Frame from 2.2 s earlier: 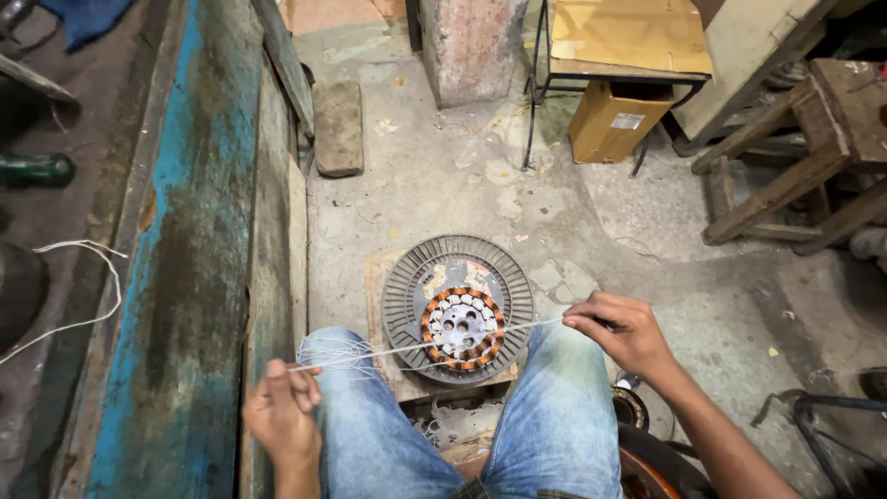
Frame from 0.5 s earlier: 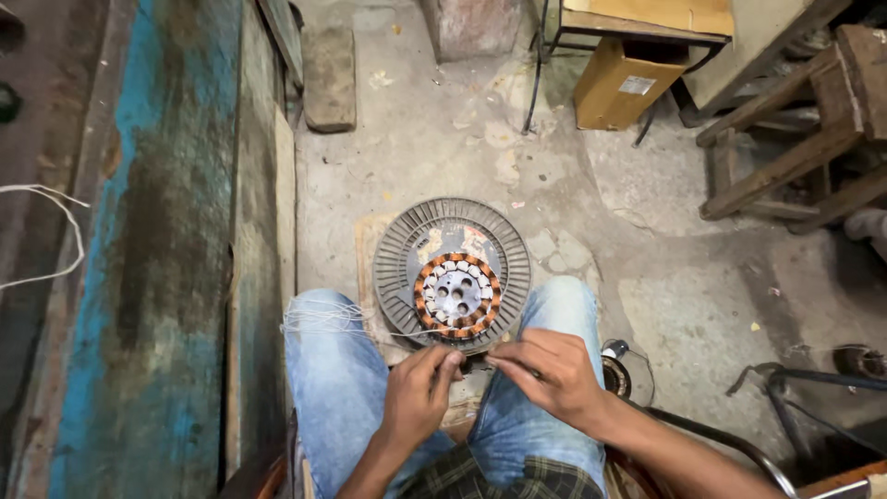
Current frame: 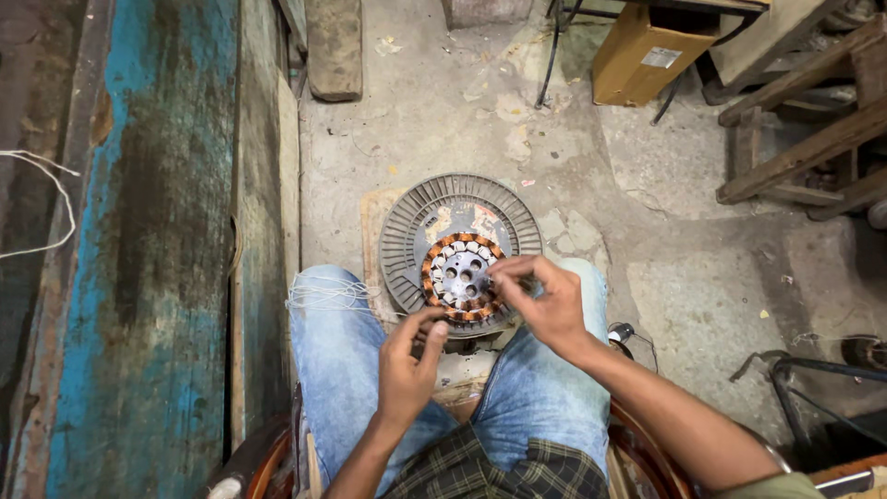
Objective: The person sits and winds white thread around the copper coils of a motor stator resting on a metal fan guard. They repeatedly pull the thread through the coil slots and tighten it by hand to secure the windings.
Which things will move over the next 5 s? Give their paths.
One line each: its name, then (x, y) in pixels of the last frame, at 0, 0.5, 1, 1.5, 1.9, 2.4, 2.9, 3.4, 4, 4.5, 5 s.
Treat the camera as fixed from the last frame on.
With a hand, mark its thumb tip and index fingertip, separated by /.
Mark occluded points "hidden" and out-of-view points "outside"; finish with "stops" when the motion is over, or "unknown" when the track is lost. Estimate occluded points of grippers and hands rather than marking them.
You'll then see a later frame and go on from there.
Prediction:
long white thread: (395, 317) (411, 314) (410, 316) (372, 311) (347, 302) (431, 362) (512, 308) (431, 333) (451, 341) (457, 319) (514, 316)
left hand: (442, 328)/(442, 317) (444, 333)/(446, 325) (443, 338)/(445, 328) (457, 332)/(448, 312) (454, 331)/(450, 326) (490, 475)/(486, 469) (390, 352)/(409, 378) (420, 363)/(430, 376) (448, 387)/(451, 394) (442, 379)/(445, 385) (428, 362)/(437, 368)
right hand: (500, 281)/(504, 279) (491, 273)/(497, 271) (489, 277)/(494, 276) (483, 276)/(489, 275) (470, 302)/(467, 287) (495, 400)/(471, 380) (843, 262)/(820, 258) (651, 334)/(637, 315) (587, 353)/(575, 352) (552, 359)/(548, 341) (689, 246)/(696, 237)

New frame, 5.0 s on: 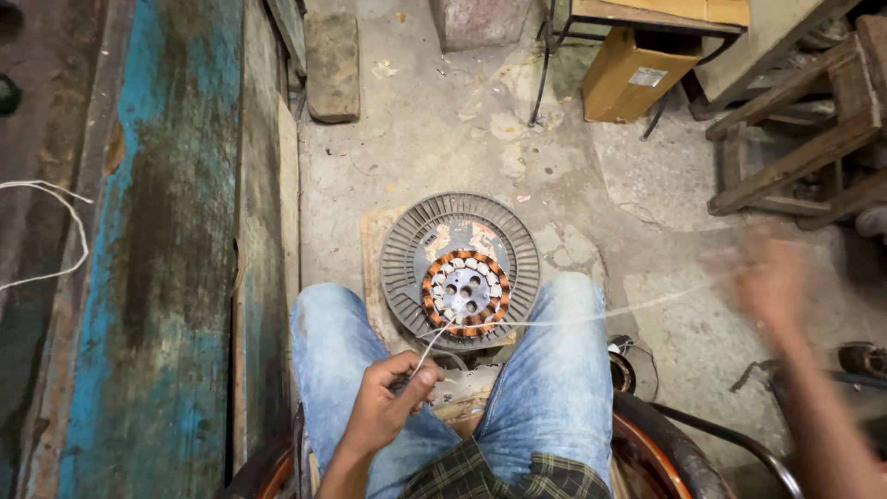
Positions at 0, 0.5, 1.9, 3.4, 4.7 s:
long white thread: (513, 323) (537, 302) (473, 332) (470, 315) (503, 330)
left hand: (429, 369)/(438, 375) (431, 373)/(438, 373) (432, 281)/(443, 271) (463, 332)/(458, 308) (469, 334)/(459, 305)
right hand: (681, 251)/(688, 243) (759, 268)/(767, 249) (480, 334)/(483, 330) (465, 280)/(474, 272) (542, 350)/(537, 342)

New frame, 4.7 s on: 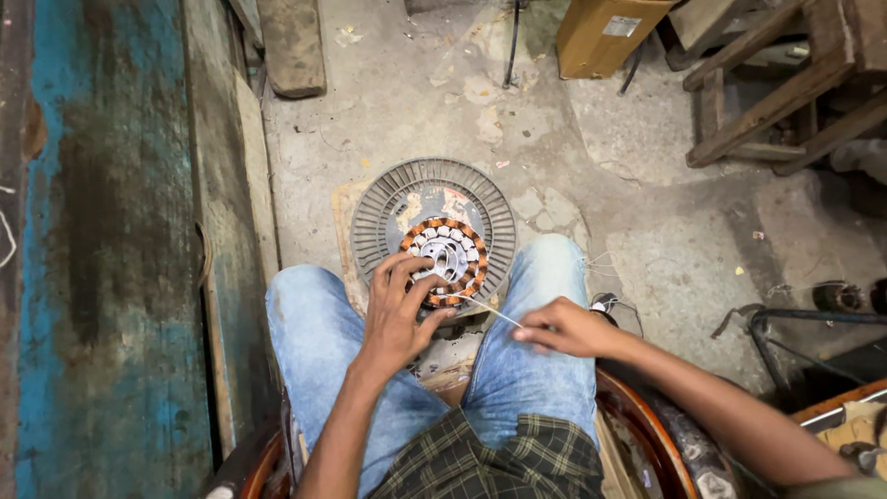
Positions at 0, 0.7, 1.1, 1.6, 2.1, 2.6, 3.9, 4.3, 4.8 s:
long white thread: (488, 308) (478, 302) (521, 329) (446, 316) (464, 391) (439, 345) (419, 308) (394, 295) (394, 290)
left hand: (451, 315)/(439, 286) (456, 321)/(436, 286) (457, 308)/(440, 284) (465, 312)/(441, 283) (452, 386)/(454, 366) (417, 361)/(400, 331) (395, 351)/(359, 313) (213, 325)/(194, 318) (270, 323)/(286, 315)
right hand: (528, 326)/(523, 318) (488, 342)/(490, 332) (441, 344)/(441, 371) (432, 349)/(436, 380) (528, 444)/(518, 431) (555, 315)/(546, 316) (501, 358)/(501, 351) (574, 277)/(569, 268) (576, 277)/(567, 271)

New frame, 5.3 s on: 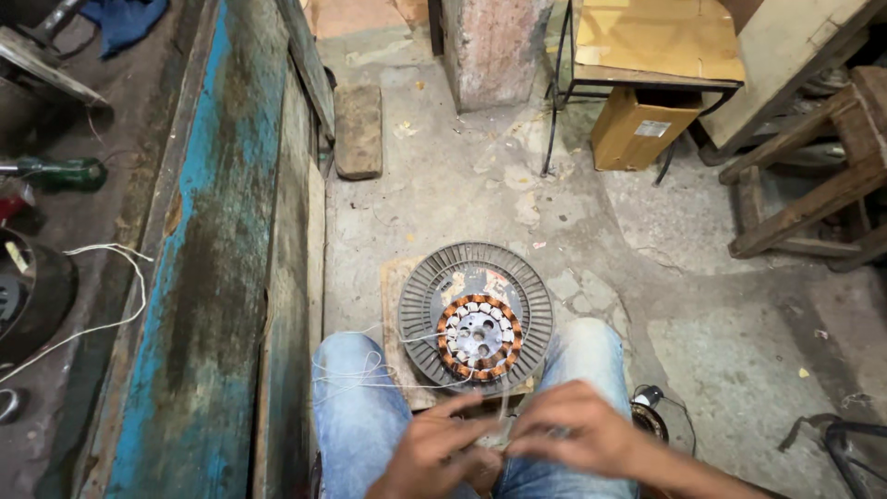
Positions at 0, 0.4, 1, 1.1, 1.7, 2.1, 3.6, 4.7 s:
long white thread: (416, 385) (448, 364) (435, 372) (437, 389) (423, 386) (477, 425) (437, 370) (426, 366)
left hand: (479, 456)/(479, 423) (382, 377)/(347, 348) (271, 371)/(276, 362) (338, 367)/(303, 352) (482, 443)/(480, 439) (420, 441)/(423, 463) (485, 407)/(486, 400) (491, 398)/(488, 392)
right hand: (530, 442)/(528, 434) (578, 395)/(574, 388) (620, 368)/(614, 358) (588, 393)/(585, 383) (527, 441)/(521, 425) (560, 411)/(551, 404) (537, 417)/(532, 402) (529, 410)/(533, 403)

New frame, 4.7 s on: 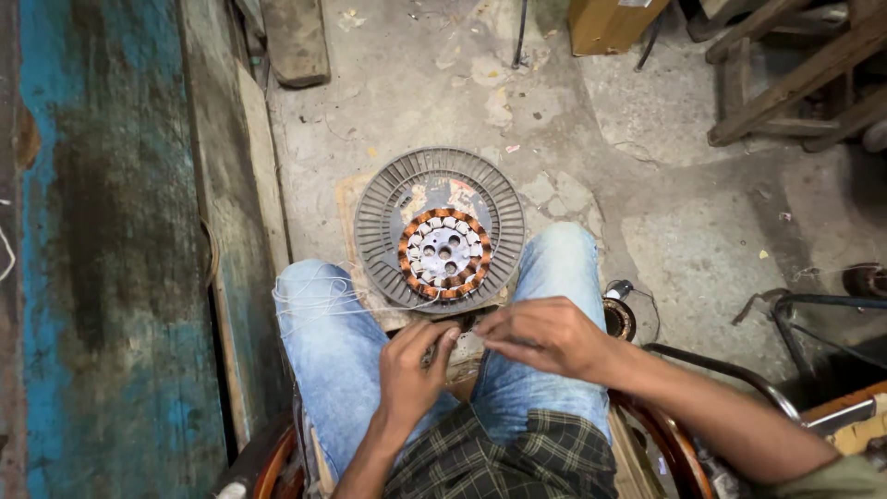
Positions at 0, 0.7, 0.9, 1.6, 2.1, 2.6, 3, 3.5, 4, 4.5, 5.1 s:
long white thread: (381, 309) (354, 310) (347, 310) (331, 302) (330, 303) (330, 307) (345, 308) (447, 346) (498, 285) (496, 281) (442, 310)
left hand: (455, 334)/(451, 329) (425, 314)/(413, 299) (418, 315)/(415, 306) (432, 307)/(425, 290) (437, 308)/(424, 289) (437, 309)/(431, 292) (435, 328)/(433, 318) (485, 426)/(493, 428) (421, 345)/(435, 340) (442, 375)/(445, 358) (451, 375)/(455, 360)
right hand: (493, 346)/(497, 339) (470, 267)/(478, 264) (474, 265)/(480, 262) (456, 250)/(460, 245) (470, 246)/(477, 245) (456, 265)/(460, 258) (443, 352)/(443, 342) (488, 362)/(463, 355) (728, 209)/(741, 182) (718, 287)/(707, 260) (591, 313)/(570, 302)

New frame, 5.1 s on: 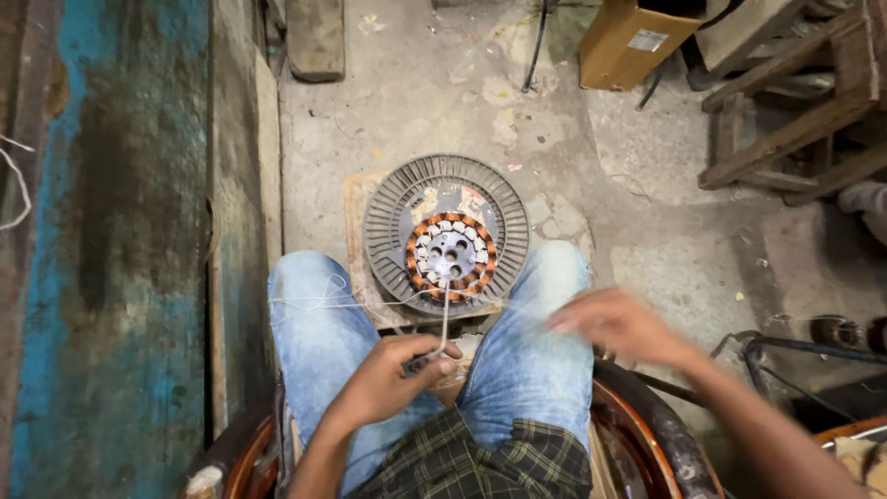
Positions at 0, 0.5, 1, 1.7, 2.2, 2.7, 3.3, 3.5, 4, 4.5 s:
copper-wound motor stator: (450, 256) (450, 256) (450, 256) (464, 269) (460, 262) (458, 258) (457, 258) (458, 260) (462, 261) (460, 270)
long white thread: (446, 305) (468, 294) (504, 289) (514, 296) (482, 295) (472, 292) (470, 293) (500, 289) (586, 271) (504, 306)
left hand: (450, 369)/(455, 355) (460, 372)/(466, 366) (449, 356)/(453, 357) (449, 342)/(463, 341) (449, 284)/(443, 262) (465, 312)/(458, 285) (474, 310)/(465, 280) (474, 311)/(463, 282) (472, 314)/(465, 282) (483, 313)/(466, 288)
right hand: (586, 324)/(566, 312) (545, 316)/(543, 287) (713, 225)/(743, 195) (654, 238)/(637, 237) (490, 317)/(489, 307) (473, 275)/(477, 266) (463, 262)/(468, 251) (527, 244)/(538, 216) (762, 271)/(748, 247) (523, 334)/(516, 311)

